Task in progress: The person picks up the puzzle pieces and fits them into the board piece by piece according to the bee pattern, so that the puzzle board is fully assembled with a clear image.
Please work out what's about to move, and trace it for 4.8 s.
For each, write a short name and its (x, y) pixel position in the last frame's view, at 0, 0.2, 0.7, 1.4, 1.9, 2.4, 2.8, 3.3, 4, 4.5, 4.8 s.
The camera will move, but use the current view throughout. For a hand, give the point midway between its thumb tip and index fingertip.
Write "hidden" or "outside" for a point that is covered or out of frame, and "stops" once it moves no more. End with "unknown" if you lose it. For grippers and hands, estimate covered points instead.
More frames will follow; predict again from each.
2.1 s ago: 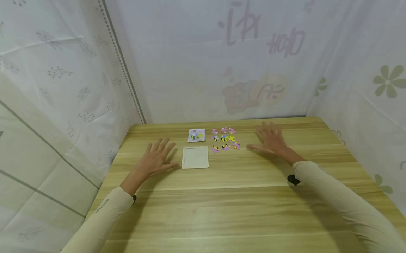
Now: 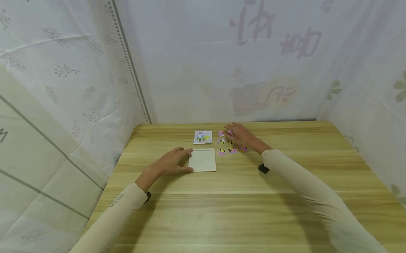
pink corner puzzle piece: (221, 134) (221, 134) (220, 135) (218, 139) (213, 145) (203, 152) (197, 155) stops
right hand: (221, 132) (220, 133) (217, 135) (215, 138) (209, 146) (200, 152) (194, 154) (191, 154) (195, 150) (209, 142) (216, 137)

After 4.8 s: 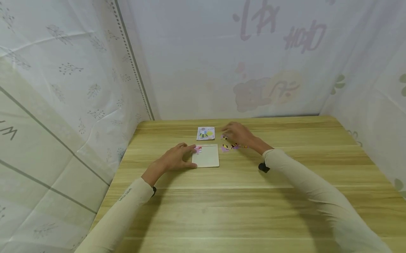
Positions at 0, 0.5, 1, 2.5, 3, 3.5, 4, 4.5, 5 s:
pink flower edge puzzle piece: (234, 128) (234, 128) (233, 128) (226, 133) (218, 140) (210, 146) (204, 149) stops
right hand: (219, 133) (229, 128) (228, 129) (222, 134) (214, 141) (207, 147) (202, 149) stops

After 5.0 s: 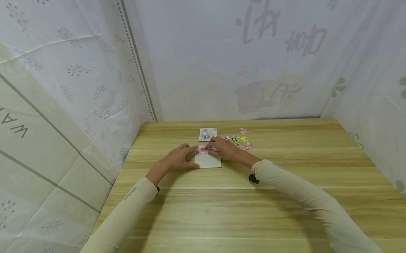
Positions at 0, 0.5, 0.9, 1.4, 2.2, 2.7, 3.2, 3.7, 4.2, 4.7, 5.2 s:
pink corner puzzle piece with yellow tip: (244, 131) (244, 131) (244, 131) (244, 131) (244, 133) (243, 132) (236, 135) (227, 139) (222, 144) (217, 149) (215, 149)
right hand: (202, 151) (210, 146) (219, 140) (232, 133) (239, 132) (239, 133) (232, 135) (223, 140) (218, 146) (213, 149) (210, 151)

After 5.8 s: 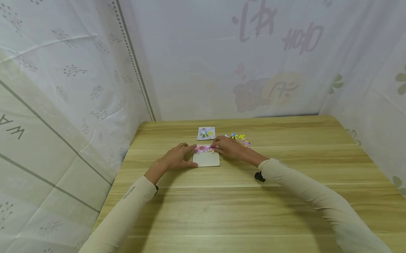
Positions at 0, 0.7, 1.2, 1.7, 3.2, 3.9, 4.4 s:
pink puzzle piece with bee head: (226, 136) (226, 136) (226, 136) (226, 136) (214, 145) (206, 150) (200, 152)
right hand: (208, 150) (208, 150) (210, 146) (218, 139) (210, 145) (203, 151) (198, 153)

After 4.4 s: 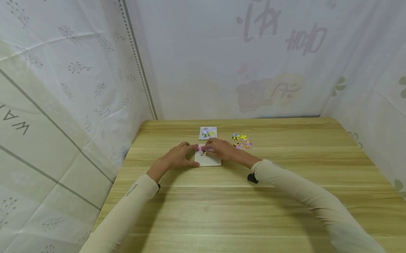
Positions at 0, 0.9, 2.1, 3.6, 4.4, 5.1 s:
puzzle piece with blue wing and bee stripes: (235, 136) (235, 136) (235, 136) (235, 137) (228, 140) (219, 145)
right hand: (200, 153) (196, 156) (208, 148) (231, 138) (225, 141) (216, 145)

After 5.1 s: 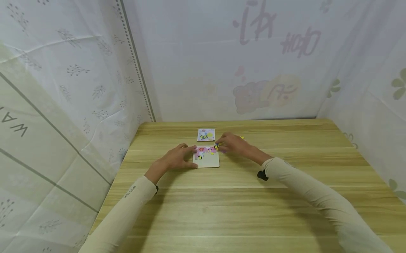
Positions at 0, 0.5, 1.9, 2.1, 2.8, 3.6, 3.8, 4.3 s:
puzzle piece with blue wing and bee stripes: (217, 146) (212, 151) (205, 156) stops
right hand: (214, 147) (209, 151) (202, 156) (202, 157) (202, 157) (216, 148) (219, 146) (229, 140)

